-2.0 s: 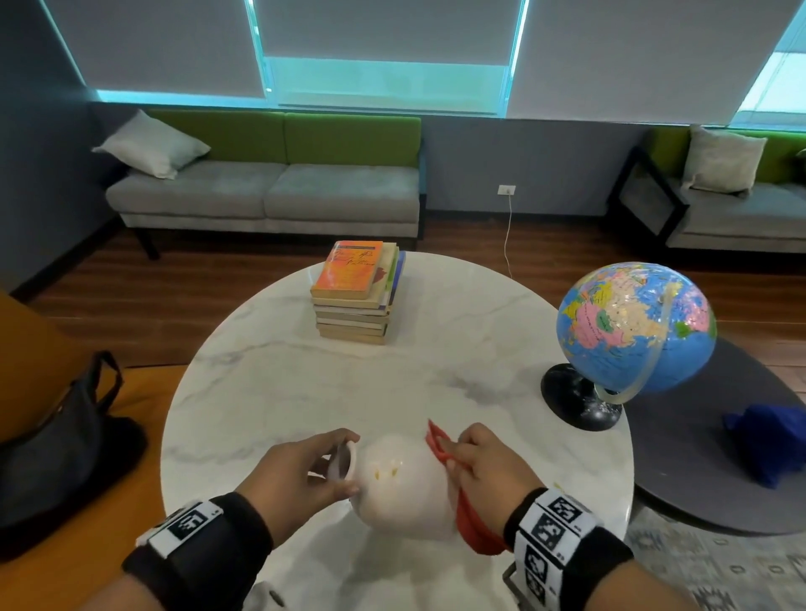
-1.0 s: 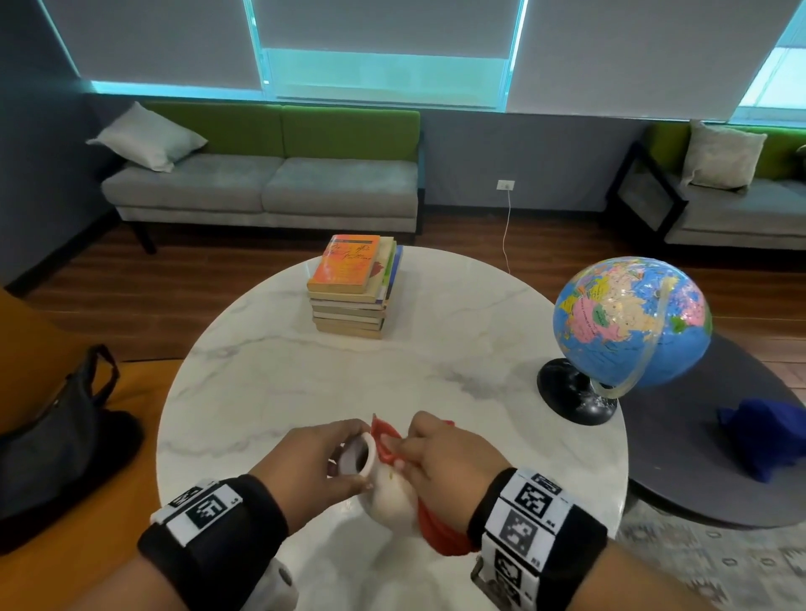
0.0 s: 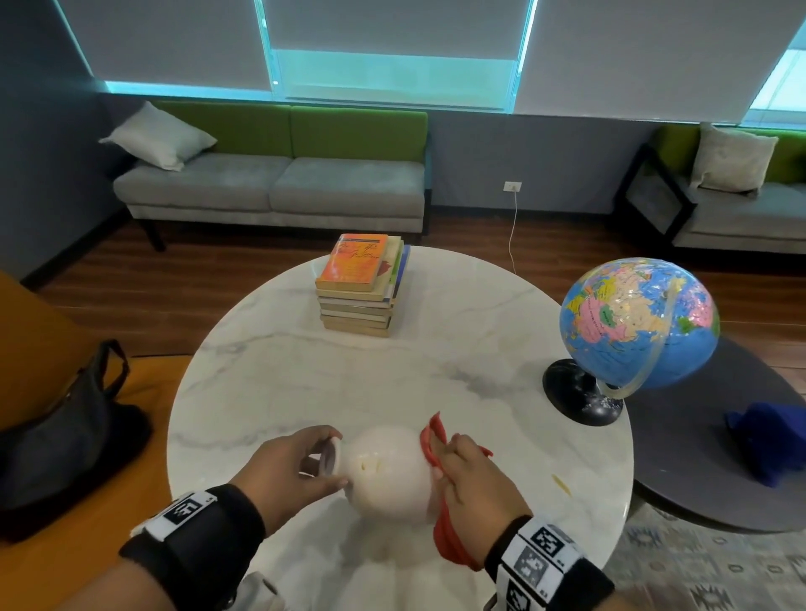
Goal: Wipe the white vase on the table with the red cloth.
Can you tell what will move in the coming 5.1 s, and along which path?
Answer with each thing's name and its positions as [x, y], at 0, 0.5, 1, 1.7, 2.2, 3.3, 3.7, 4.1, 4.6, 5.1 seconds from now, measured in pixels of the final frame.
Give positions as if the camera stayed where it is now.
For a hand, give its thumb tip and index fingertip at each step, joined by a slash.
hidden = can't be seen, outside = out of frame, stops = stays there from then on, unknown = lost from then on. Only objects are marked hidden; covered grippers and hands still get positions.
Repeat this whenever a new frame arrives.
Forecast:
white vase: [389, 474] [402, 468] [404, 468] [408, 466] [400, 456] [373, 469] [392, 456] stops
red cloth: [445, 510] [468, 500] [480, 499] [469, 501] [441, 482] [411, 505] [449, 488] [465, 491] [468, 491] [474, 494]
left hand: [344, 485]/[347, 449] [359, 472]/[357, 441] [360, 473]/[353, 439] [370, 485]/[375, 439] [384, 465]/[386, 436] [365, 470]/[369, 441] [359, 469]/[360, 450] [359, 468]/[370, 422] [350, 485]/[357, 445] [342, 471]/[343, 450]
right hand: [437, 463]/[420, 424] [458, 461]/[448, 416] [478, 471]/[465, 436] [464, 449]/[453, 428] [431, 430]/[412, 403] [382, 475]/[364, 453] [440, 439]/[418, 413] [460, 439]/[439, 414] [459, 442]/[437, 414] [469, 448]/[448, 419]

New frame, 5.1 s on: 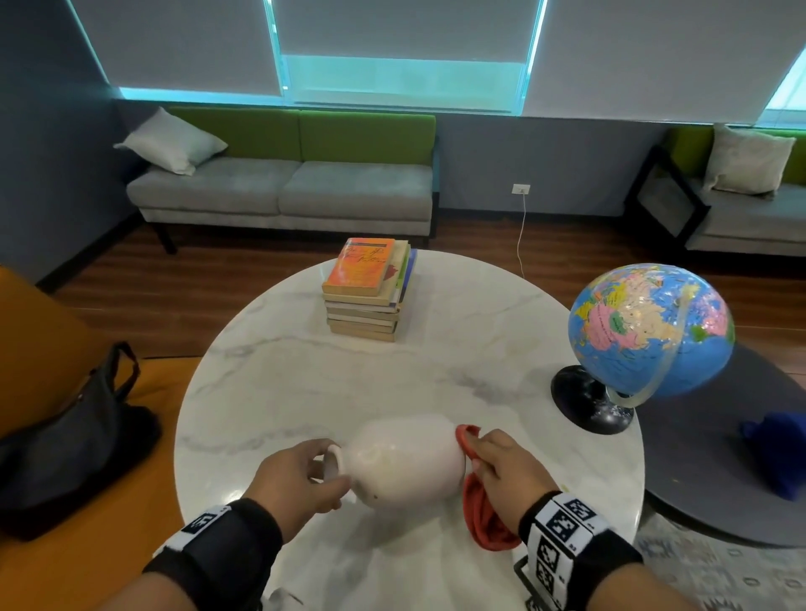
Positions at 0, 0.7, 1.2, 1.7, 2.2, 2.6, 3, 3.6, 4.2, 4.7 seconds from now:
red cloth: [480, 504] [468, 508] [437, 520] [446, 493] [439, 425] [399, 424] [407, 430] [451, 479] [460, 474] [487, 482]
left hand: [346, 479]/[348, 457] [355, 481]/[339, 478] [358, 465]/[350, 464] [378, 459]/[364, 458] [380, 452]/[365, 455] [386, 453]/[366, 454] [377, 461]/[364, 454] [376, 465]/[362, 463] [385, 471]/[374, 444] [369, 470]/[359, 447]
right hand: [475, 457]/[453, 426] [466, 468]/[453, 421] [434, 484]/[423, 433] [442, 457]/[410, 422] [439, 456]/[403, 410] [418, 465]/[372, 432] [424, 479]/[372, 448] [440, 471]/[405, 416] [430, 439]/[403, 408] [463, 437]/[458, 427]

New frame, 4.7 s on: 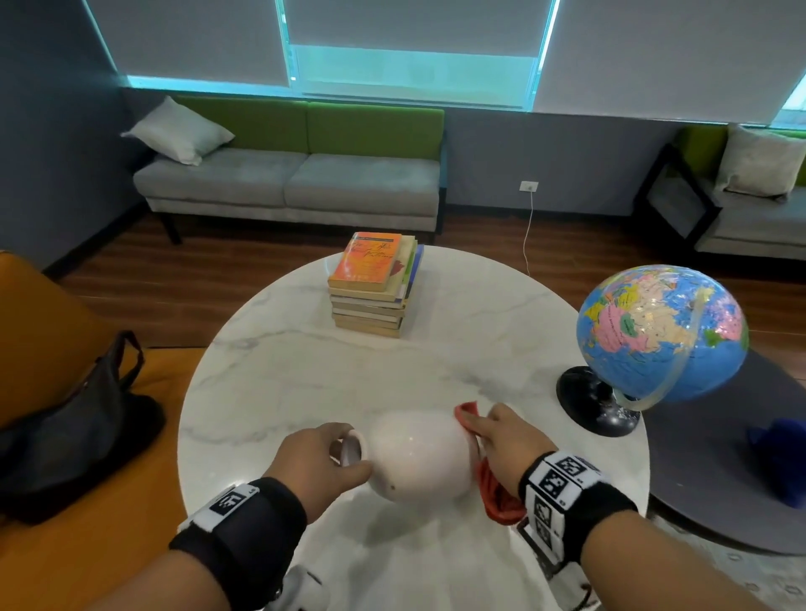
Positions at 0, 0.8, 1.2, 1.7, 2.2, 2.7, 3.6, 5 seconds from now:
white vase: [414, 455] [414, 462] [408, 471] [406, 471] [400, 478] [408, 466] [383, 465] [417, 463]
red cloth: [491, 481] [488, 501] [459, 511] [458, 505] [443, 526] [460, 494] [419, 523] [490, 509]
left hand: [372, 466]/[363, 443] [371, 468]/[367, 449] [378, 469]/[373, 445] [390, 464]/[374, 442] [389, 460]/[376, 446] [386, 455]/[374, 449] [390, 482]/[382, 459] [375, 487]/[369, 468]
right hand: [468, 436]/[462, 426] [478, 454]/[459, 428] [432, 456]/[413, 429] [420, 469]/[407, 448] [410, 474]/[381, 483] [444, 462]/[424, 437] [405, 485]/[374, 426] [496, 480]/[468, 426]

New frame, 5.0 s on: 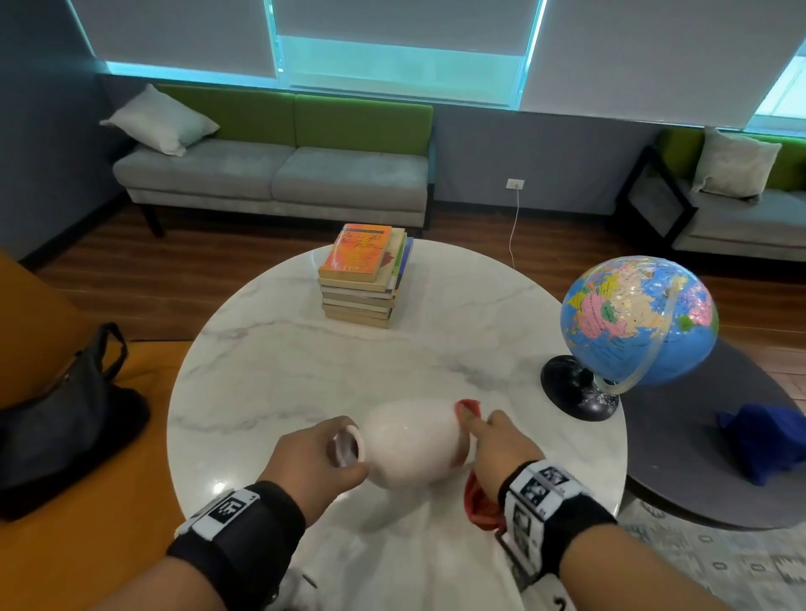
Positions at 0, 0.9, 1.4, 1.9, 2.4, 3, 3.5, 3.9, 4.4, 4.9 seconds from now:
white vase: [408, 443] [381, 451] [394, 446] [389, 452] [393, 450] [401, 446] [396, 450] [396, 448] [394, 457] [405, 450]
red cloth: [477, 488] [387, 395] [434, 436] [439, 457] [441, 456] [472, 477] [457, 471] [452, 470] [404, 435] [433, 414]
left hand: [368, 467]/[362, 450] [370, 461]/[365, 433] [365, 467]/[360, 448] [362, 473]/[359, 450] [360, 480]/[366, 433] [350, 466]/[347, 443] [354, 468]/[349, 441] [361, 458]/[358, 437] [368, 461]/[358, 433] [370, 454]/[360, 428]
right hand: [483, 460]/[456, 410] [382, 422]/[368, 388] [435, 416]/[404, 385] [432, 409]/[411, 392] [439, 408]/[408, 390] [470, 425]/[452, 407] [452, 429]/[431, 399] [441, 425]/[413, 399] [421, 437]/[385, 430] [444, 415]/[410, 410]

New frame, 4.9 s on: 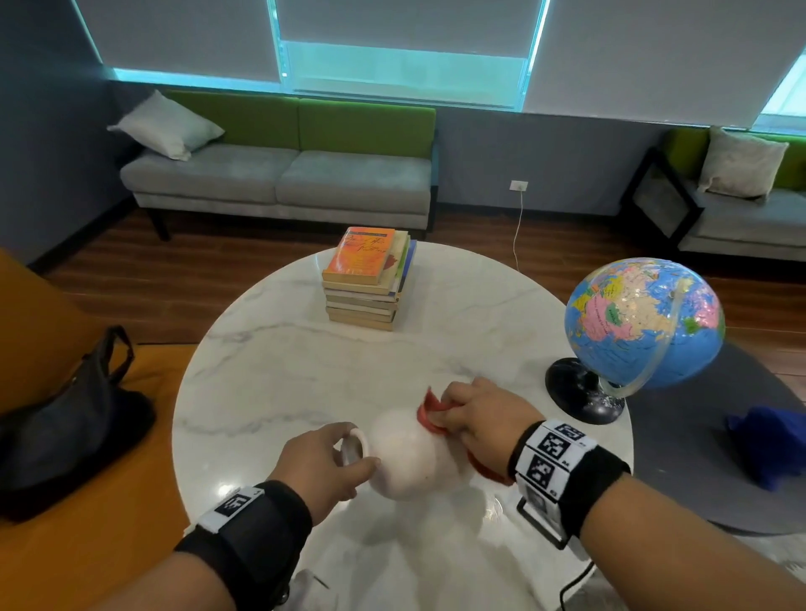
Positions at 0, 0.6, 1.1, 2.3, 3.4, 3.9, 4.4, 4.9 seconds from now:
white vase: [409, 454] [405, 457] [406, 454] [401, 453] [399, 457] [404, 445] [396, 444] [398, 442]
red cloth: [437, 417] [478, 480] [476, 482] [448, 468] [409, 422] [481, 486] [459, 486] [464, 479]
left hand: [374, 457]/[364, 431] [360, 456]/[350, 459] [362, 453]/[348, 460] [376, 439]/[364, 438] [382, 428]/[368, 431] [350, 432]/[349, 451] [350, 429]/[350, 446] [348, 426]/[344, 451]
right hand: [448, 418]/[414, 413] [464, 435]/[440, 414] [470, 440]/[450, 410] [444, 445]/[408, 406] [433, 462]/[385, 415] [477, 439]/[453, 417] [460, 446]/[435, 410] [465, 466]/[443, 413]

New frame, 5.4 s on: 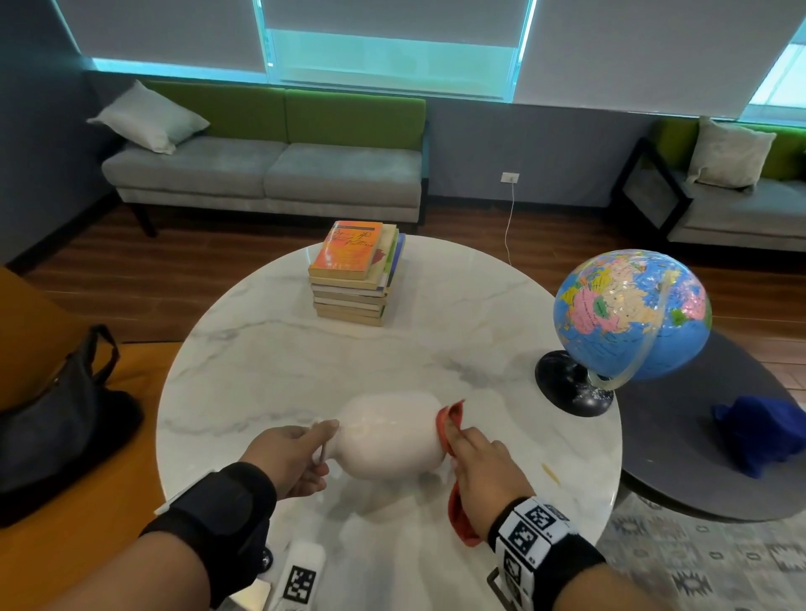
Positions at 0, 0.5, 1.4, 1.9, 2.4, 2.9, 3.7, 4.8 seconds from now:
white vase: [387, 436] [387, 437] [374, 447] [380, 443] [371, 441] [366, 438] [384, 434] [387, 430]
red cloth: [455, 476] [447, 465] [382, 419] [395, 408] [398, 463] [395, 464] [393, 392] [443, 475]
left hand: [334, 419]/[330, 445] [343, 422]/[332, 449] [365, 445]/[352, 418] [369, 445]/[356, 433] [377, 443]/[357, 444] [380, 447]/[367, 428] [378, 437]/[362, 423] [351, 438]/[340, 436]
right hand: [460, 463]/[441, 409] [443, 451]/[438, 402] [395, 452]/[362, 416] [406, 438]/[378, 402] [381, 437]/[362, 415] [373, 433]/[357, 412] [405, 433]/[374, 383] [441, 425]/[421, 389]

